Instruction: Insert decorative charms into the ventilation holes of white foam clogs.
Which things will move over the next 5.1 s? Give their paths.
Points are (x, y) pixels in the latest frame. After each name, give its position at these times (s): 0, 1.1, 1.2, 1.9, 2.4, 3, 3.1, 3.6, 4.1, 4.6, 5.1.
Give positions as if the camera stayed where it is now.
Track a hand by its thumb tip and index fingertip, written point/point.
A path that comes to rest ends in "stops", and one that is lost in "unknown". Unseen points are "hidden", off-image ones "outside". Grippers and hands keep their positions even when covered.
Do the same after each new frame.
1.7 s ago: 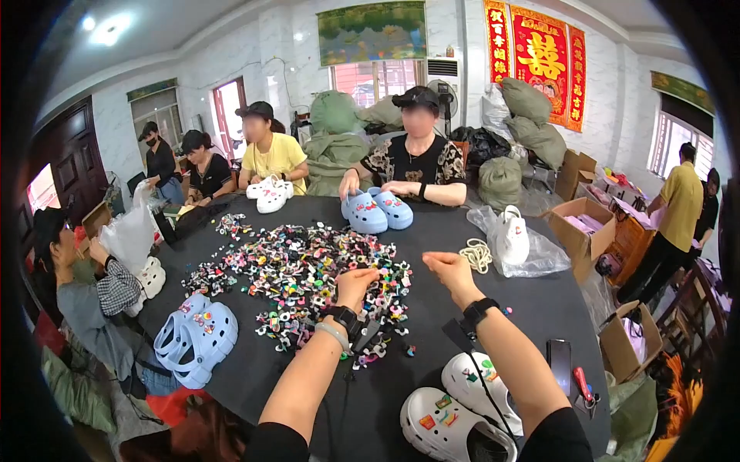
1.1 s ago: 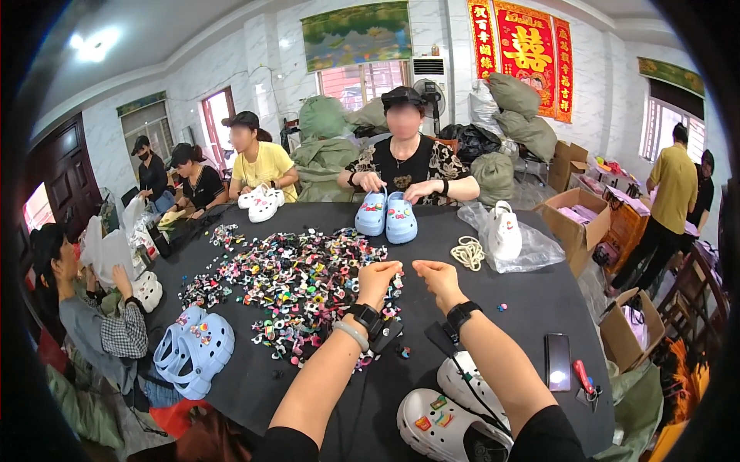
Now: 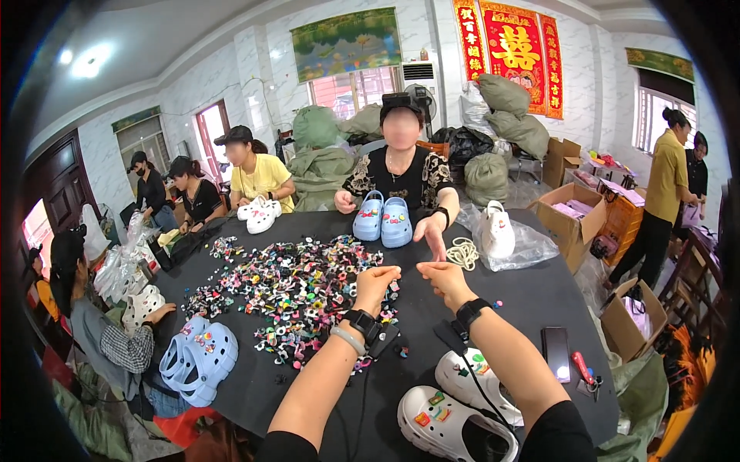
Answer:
white clog with fries and rainbow charms: (452, 425) (452, 425) (452, 425) (452, 425) (452, 425) (452, 425) (452, 425) (452, 425) (452, 425) (451, 422) (445, 402)
white clog with green plant charms: (474, 382) (474, 382) (474, 382) (474, 382) (474, 382) (474, 382) (474, 382) (474, 382) (474, 382) (493, 365) (485, 368)
left hand: (397, 270)/(399, 269) (417, 280)/(418, 272) (418, 281)/(419, 272) (410, 273)/(411, 276) (406, 286)/(412, 291) (410, 314)/(417, 312) (406, 330)/(411, 331) (427, 455)/(431, 446) outside (449, 460)/(473, 451) (428, 437)/(455, 429)
right hand: (419, 266)/(418, 268) (427, 279)/(421, 272) (427, 280)/(421, 272) (422, 288)/(418, 279) (455, 293)/(448, 294) (460, 309)/(450, 308) (481, 318)/(467, 314) (548, 450)/(544, 430) (544, 452)/(545, 446) (488, 416)/(499, 401) (473, 414)/(490, 404)

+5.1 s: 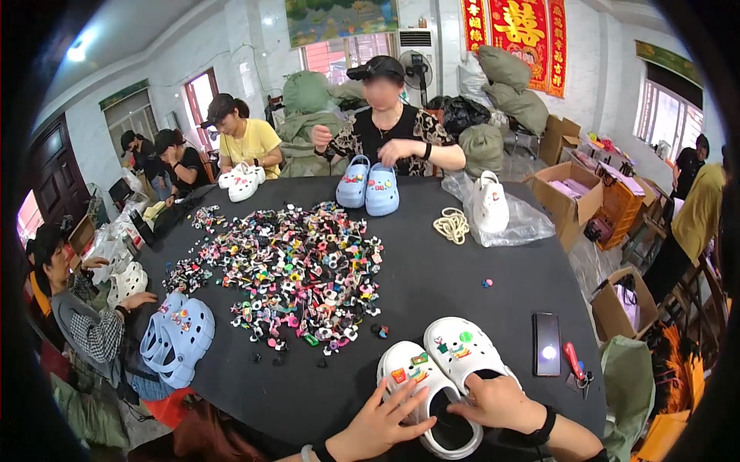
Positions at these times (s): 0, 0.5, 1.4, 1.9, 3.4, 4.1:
white clog with fries and rainbow charms: (425, 390) (417, 362) (421, 374) stops
left hand: (406, 426)/(434, 420) (398, 374)/(408, 359) (418, 275)/(427, 270) (423, 285)/(432, 281) (454, 335)/(453, 308) (440, 327)/(444, 318)
right hand: (455, 405)/(473, 394) (477, 362)/(481, 345) (450, 298)/(441, 274) (447, 304)/(437, 284) (454, 331)/(459, 266) (449, 331)/(451, 273)

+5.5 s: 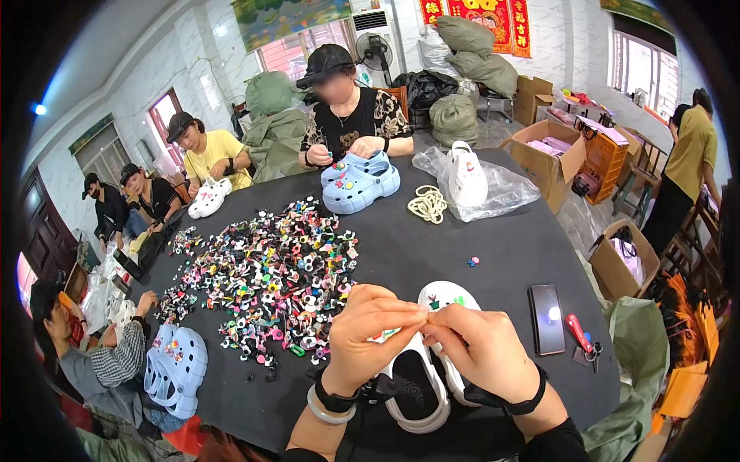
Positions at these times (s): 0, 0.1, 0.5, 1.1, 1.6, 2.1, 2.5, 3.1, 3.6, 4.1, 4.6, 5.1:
thin clear plastic string: (425, 318) (425, 318) (423, 324) (429, 323) (429, 320) (440, 332) (442, 330) hidden hidden hidden hidden hidden
left hand: (416, 322)/(419, 317) (416, 325)/(420, 317) (416, 327)/(416, 322) (420, 330)/(419, 320) (419, 328)/(421, 319) (427, 327)/(427, 321) (432, 325)/(433, 317) (424, 325)/(427, 315) (426, 323)/(429, 314) (432, 318)/(436, 309) (423, 310)/(429, 303) (423, 310)/(432, 309)
right hand: (433, 332)/(434, 325) (432, 335)/(435, 326) (431, 339)/(431, 329) (435, 324)/(432, 324) (435, 323)/(432, 323) (443, 324)/(442, 326) (448, 319)/(448, 320) (437, 331)/(427, 317) (446, 321)/(442, 322) (448, 321)/(450, 322) (444, 314)/(445, 314) (440, 314)/(445, 310)

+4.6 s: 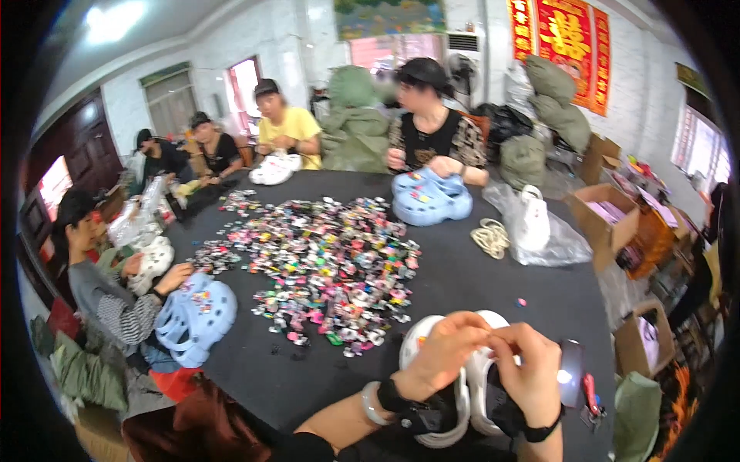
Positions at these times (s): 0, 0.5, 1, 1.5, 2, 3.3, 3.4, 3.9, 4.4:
thin clear plastic string: hidden hidden hidden hidden hidden hidden hidden (533, 365) (128, 317)
left hand: (479, 332)/(486, 327) (482, 331)/(489, 332) (476, 337)/(480, 339) (477, 337)/(481, 345) (473, 336)/(482, 345) (499, 418)/(506, 408) (500, 421)/(505, 414) (328, 367)/(347, 356) (125, 351)/(131, 343)
right hand: (499, 339)/(501, 339) (497, 338)/(503, 335) (494, 343)/(497, 343) (495, 345)/(496, 343) (495, 344)/(496, 340) (634, 325)/(629, 302) (651, 325)/(647, 302) (586, 336)/(582, 321) (518, 338)/(519, 297)

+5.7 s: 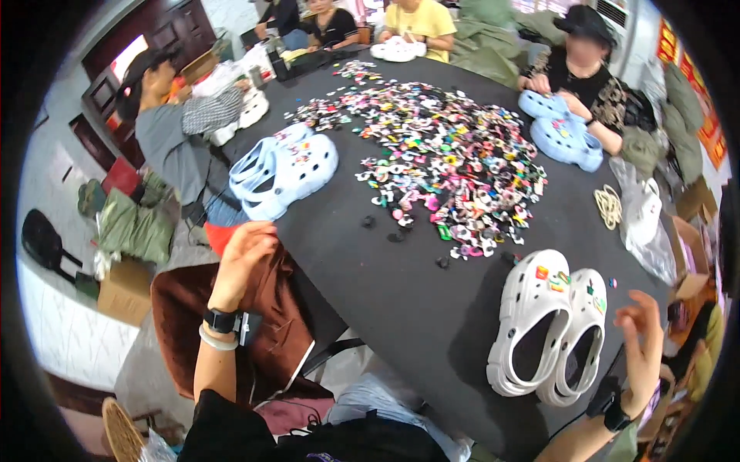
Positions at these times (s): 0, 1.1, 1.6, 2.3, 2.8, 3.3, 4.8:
small round purple and black charm: hidden (453, 253) (455, 254) (476, 284) (516, 333) (499, 299) (529, 272)
flat white and blue charm: hidden hidden (459, 247) (477, 275) (523, 337) (543, 326) (676, 341)
left hand: (267, 246)/(268, 229) (452, 259)/(460, 250) (455, 250)/(467, 240) (470, 281)/(487, 263) (502, 341)/(521, 322) (489, 315)/(502, 283) (522, 281)/(538, 263)
right hand: (634, 318)/(642, 293) (566, 357)/(586, 323) (555, 350)/(570, 312) (550, 352)/(572, 308) (526, 352)/(539, 339) (555, 334)/(554, 324) (686, 343)/(667, 335)

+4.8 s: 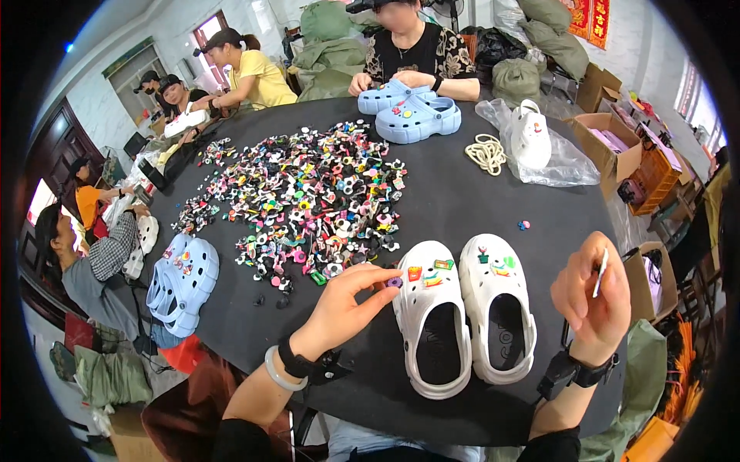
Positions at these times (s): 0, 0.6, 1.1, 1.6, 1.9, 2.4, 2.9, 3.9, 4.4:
small round purple and black charm: (394, 282) (410, 295) (418, 302) hidden hidden hidden hidden hidden hidden
flat white and blue charm: (600, 273) (582, 273) (565, 279) (574, 284) (595, 278) (582, 247) (527, 268) (513, 281) (514, 283)
left hand: (391, 294)/(399, 269) (406, 308)/(411, 287) (410, 312)/(417, 296) (427, 321)/(418, 296) (417, 310)/(413, 303) (414, 313)/(415, 299) (403, 313)/(410, 299) (406, 311)/(413, 303) (402, 315)/(404, 299)
right hand: (615, 270)/(583, 270) (593, 277)/(571, 267) (570, 284)/(552, 274) (576, 292)/(559, 280) (593, 296)/(580, 279) (577, 258)/(577, 253) (534, 274)/(536, 265) (518, 285)/(510, 273) (518, 286)/(512, 276)

